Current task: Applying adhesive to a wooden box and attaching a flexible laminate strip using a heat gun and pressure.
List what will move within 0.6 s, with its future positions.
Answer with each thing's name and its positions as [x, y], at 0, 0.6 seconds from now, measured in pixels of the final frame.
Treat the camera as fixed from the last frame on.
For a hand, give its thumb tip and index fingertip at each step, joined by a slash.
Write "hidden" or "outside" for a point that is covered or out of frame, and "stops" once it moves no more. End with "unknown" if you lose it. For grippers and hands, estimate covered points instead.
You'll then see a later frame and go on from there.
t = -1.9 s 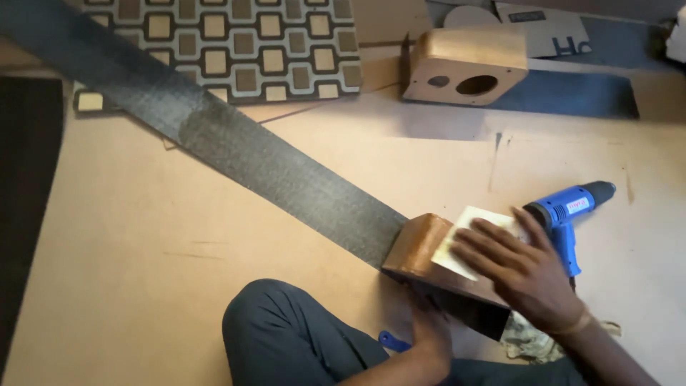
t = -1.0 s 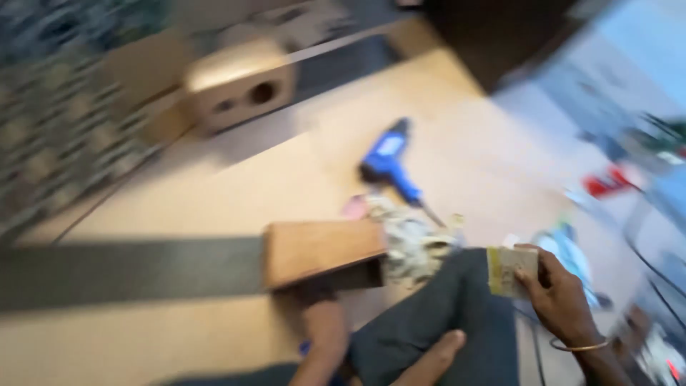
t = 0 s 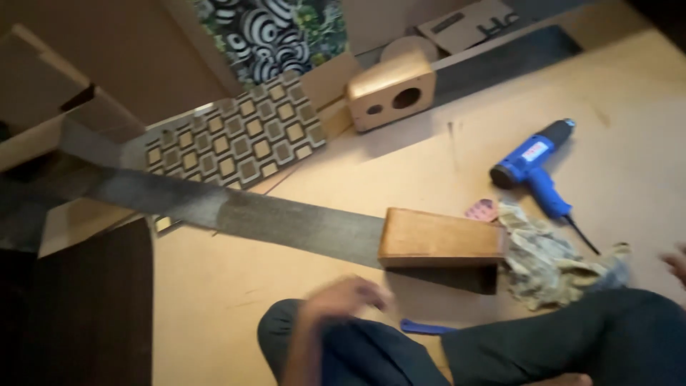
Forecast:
left hand: [379, 295]/[379, 299] [186, 243]/[208, 257]

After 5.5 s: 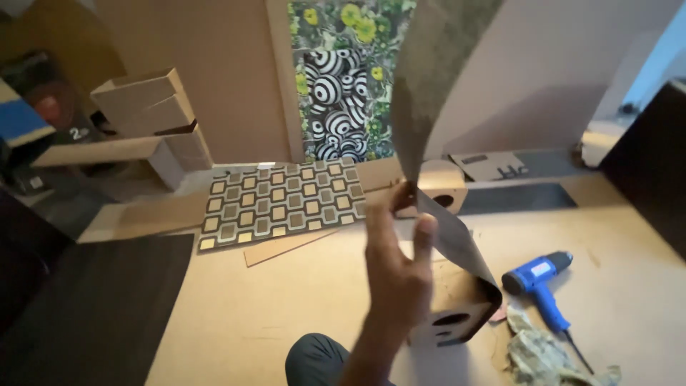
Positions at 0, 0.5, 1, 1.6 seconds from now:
long dark laminate strip: [429, 107] [341, 102] [259, 97] [328, 188]
left hand: [430, 216]/[410, 189] [485, 259]/[473, 191] [446, 220]/[414, 168] [345, 271]/[360, 242]

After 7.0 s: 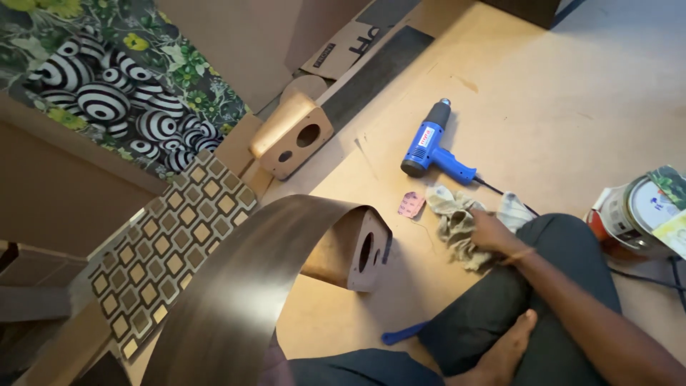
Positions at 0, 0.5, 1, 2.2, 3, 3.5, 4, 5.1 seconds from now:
wooden speaker box: [352, 249] [340, 251] [354, 257] [321, 261] [341, 241] [243, 295] outside [175, 371]
long dark laminate strip: [238, 295] [213, 297] [165, 300] [120, 329] outside outside [9, 237] [128, 189]
right hand: [474, 231]/[467, 213] [367, 278]/[355, 268] [379, 287]/[365, 274] [366, 301]/[362, 276] [343, 274]/[336, 274] [229, 306]/[226, 300] outside/[154, 377] [247, 341]/[234, 342]

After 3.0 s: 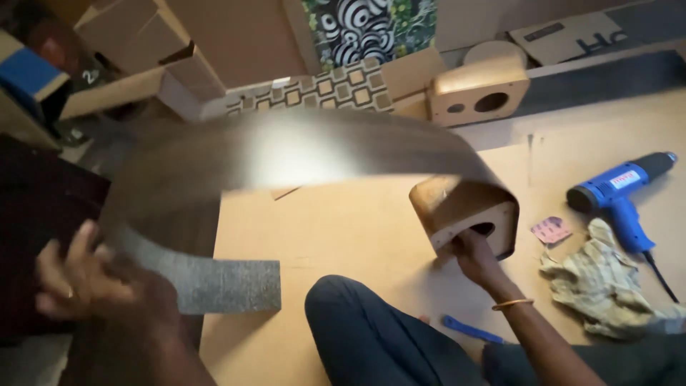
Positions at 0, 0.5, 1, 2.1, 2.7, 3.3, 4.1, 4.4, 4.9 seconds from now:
wooden speaker box: [463, 218] [362, 203] [253, 236] [279, 224] stops
long dark laminate strip: [236, 150] [167, 1] [260, 47] [325, 63] [341, 71] stops
wooden speaker box: [479, 94] [479, 94] [479, 94] [479, 94] [467, 93] [491, 90] [524, 209] [506, 209] [535, 217]
shorter dark laminate strip: [606, 79] [606, 79] [606, 79] [606, 79] [606, 79] [594, 90] [668, 82] [685, 5] [632, 14]
blue heat gun: [620, 188] [620, 188] [620, 188] [620, 188] [590, 189] [649, 188] stops
left hand: [84, 254]/[62, 239] [11, 101]/[18, 78] [212, 42]/[211, 37] [315, 90]/[314, 79] [472, 98]/[477, 35] [468, 98]/[476, 33] [465, 238]/[441, 200] [458, 241]/[430, 203] [413, 237]/[389, 166]
right hand: [455, 245]/[448, 241] [356, 204]/[355, 199] [269, 229]/[265, 216] [336, 241]/[325, 234] [589, 235]/[651, 207] [616, 150]/[577, 162] outside outside [667, 143]/outside

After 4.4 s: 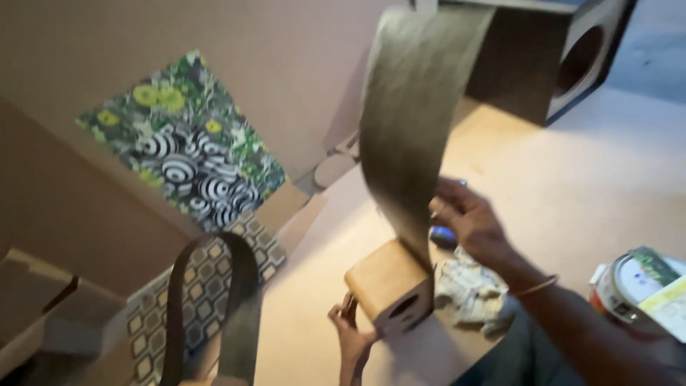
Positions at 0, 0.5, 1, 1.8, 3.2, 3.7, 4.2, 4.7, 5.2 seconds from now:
wooden speaker box: [389, 287] [404, 282] stops
shorter dark laminate strip: [413, 118] [434, 143] [413, 154] [389, 165] [302, 236] [280, 240] [303, 234] [292, 244] [297, 240]
blue heat gun: [444, 234] [444, 234] [444, 234] [444, 234] hidden [413, 307] [396, 278] [426, 336] [398, 282]
left hand: [386, 328]/[348, 308] [351, 346]/[299, 297] [187, 292]/[278, 254] [415, 181]/[355, 154] [346, 227]/[318, 213] [346, 234]/[324, 219] [353, 236]/[359, 231] [346, 238]/[338, 227] [343, 244]/[331, 233]
right hand: [435, 204]/[426, 182] [420, 211]/[411, 180] [413, 203]/[399, 177] [416, 241]/[394, 217] unknown

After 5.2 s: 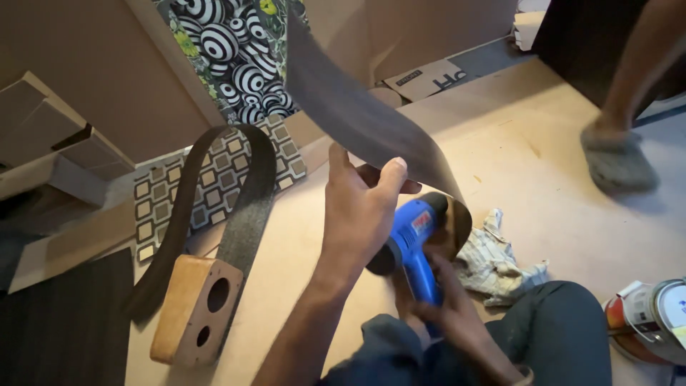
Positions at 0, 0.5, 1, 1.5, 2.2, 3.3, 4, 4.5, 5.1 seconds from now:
shorter dark laminate strip: [370, 123] [358, 143] [360, 155] [358, 162] [359, 162] [357, 166] [357, 164] [346, 160] [345, 154]
blue heat gun: [409, 231] [404, 225] [417, 287] [419, 227] [409, 235] [406, 233] [419, 287] [401, 239] [415, 284]
left hand: [396, 162]/[380, 147] [380, 170]/[398, 175] [387, 172]/[398, 176] [393, 180]/[415, 167] [389, 179]/[410, 168] [394, 184]/[414, 170] [393, 186]/[411, 170] [388, 184]/[408, 175] [389, 177]/[405, 168]
right hand: [415, 314]/[424, 260] [403, 297]/[415, 247] [435, 368]/[445, 305] [421, 297]/[435, 249] [411, 308]/[423, 255] [401, 262]/[422, 217] [447, 351]/[451, 306] [406, 279]/[418, 231] [436, 360]/[450, 293]

